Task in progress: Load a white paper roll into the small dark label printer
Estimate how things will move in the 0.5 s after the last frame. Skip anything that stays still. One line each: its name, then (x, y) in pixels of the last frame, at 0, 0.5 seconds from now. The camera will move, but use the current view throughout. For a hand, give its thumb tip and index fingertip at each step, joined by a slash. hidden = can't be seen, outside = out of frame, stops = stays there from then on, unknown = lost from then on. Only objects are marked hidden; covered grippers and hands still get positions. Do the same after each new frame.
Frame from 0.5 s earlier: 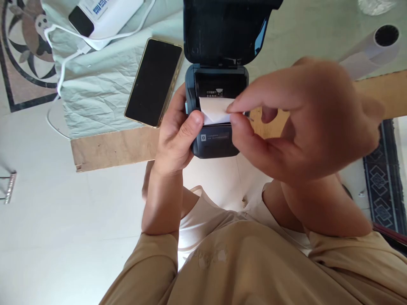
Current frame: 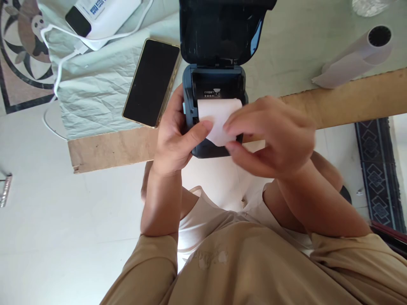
white paper roll: (219, 116) (220, 134)
small dark label printer: (215, 93) (217, 103)
left hand: (203, 127)/(200, 95) (205, 148)/(187, 78)
right hand: (231, 134)/(232, 132) (255, 79)/(239, 48)

